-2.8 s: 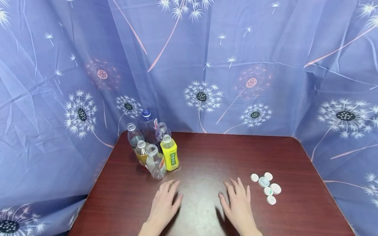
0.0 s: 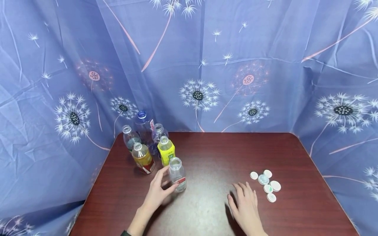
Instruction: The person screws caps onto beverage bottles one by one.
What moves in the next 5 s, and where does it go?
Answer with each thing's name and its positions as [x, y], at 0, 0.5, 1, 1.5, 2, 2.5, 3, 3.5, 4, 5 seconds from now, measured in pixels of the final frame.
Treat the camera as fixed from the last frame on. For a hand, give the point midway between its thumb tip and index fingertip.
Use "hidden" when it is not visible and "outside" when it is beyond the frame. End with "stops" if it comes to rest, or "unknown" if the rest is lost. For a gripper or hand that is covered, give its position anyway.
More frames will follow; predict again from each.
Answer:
clear bottle with red and white label: [178, 175] [194, 176] [203, 176] [210, 176] stops
large white bottle cap: [275, 186] [275, 186] [275, 186] [275, 186] [275, 186] [275, 186] [276, 185] [269, 169] [232, 156] [211, 162]
left hand: [176, 176] [191, 174] [201, 174] [207, 173] [213, 173] stops
right hand: [233, 191] [237, 189] [238, 185] [240, 181] [256, 179] [275, 184] [274, 183] [267, 168] [232, 156] [210, 163]

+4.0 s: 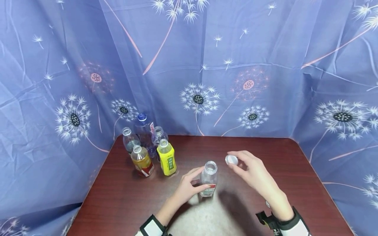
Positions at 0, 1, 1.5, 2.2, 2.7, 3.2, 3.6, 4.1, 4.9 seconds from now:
large white bottle cap: [232, 160] [210, 166] stops
right hand: [231, 160] [209, 166] stops

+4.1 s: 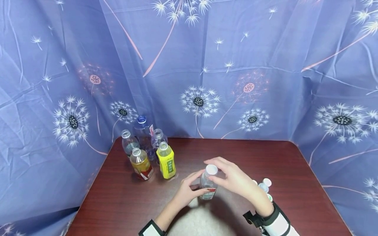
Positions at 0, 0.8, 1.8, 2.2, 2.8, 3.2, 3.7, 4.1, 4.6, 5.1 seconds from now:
clear bottle with red and white label: [209, 184] [208, 184] [209, 184] [209, 184] [209, 184] [208, 183] [209, 182] [209, 182] [224, 170] [246, 155]
large white bottle cap: [211, 169] [211, 169] [212, 169] [212, 169] [212, 170] [211, 169] [212, 169] [212, 169] [228, 157] [253, 141]
right hand: [209, 171] [209, 171] [210, 171] [210, 171] [209, 171] [211, 170] [210, 177] [210, 177] [226, 166] [249, 150]

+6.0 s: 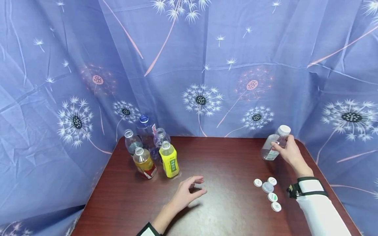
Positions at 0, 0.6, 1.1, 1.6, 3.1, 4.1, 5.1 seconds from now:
large white bottle cap: [284, 130] [291, 128] stops
left hand: [207, 185] [204, 183] [204, 183] [205, 184] [199, 182] [138, 155] [147, 162]
right hand: [281, 141] [287, 140] [292, 140] [282, 147] [221, 185] [224, 184] [224, 184]

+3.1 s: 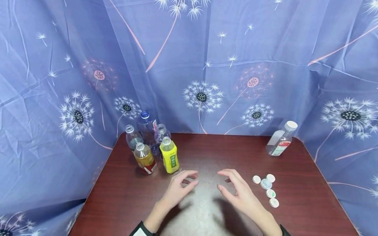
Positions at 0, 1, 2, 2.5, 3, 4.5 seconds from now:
bottle with amber and red label: [145, 159] [146, 158] [149, 164] [158, 177] [171, 180] [207, 173]
left hand: [199, 178] [138, 150] [147, 158] [157, 171] [171, 174] [209, 167]
right hand: [220, 180] [223, 180] [223, 180] [223, 180] [226, 179] [235, 179]

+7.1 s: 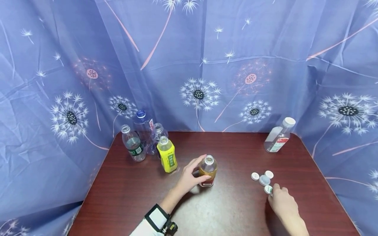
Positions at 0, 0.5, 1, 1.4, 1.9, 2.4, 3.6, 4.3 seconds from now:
small white printed bottle cap: [272, 195] [250, 174] [222, 159] [210, 158] stops
right hand: [276, 194] [250, 173] [224, 158] [210, 157] [208, 158] stops

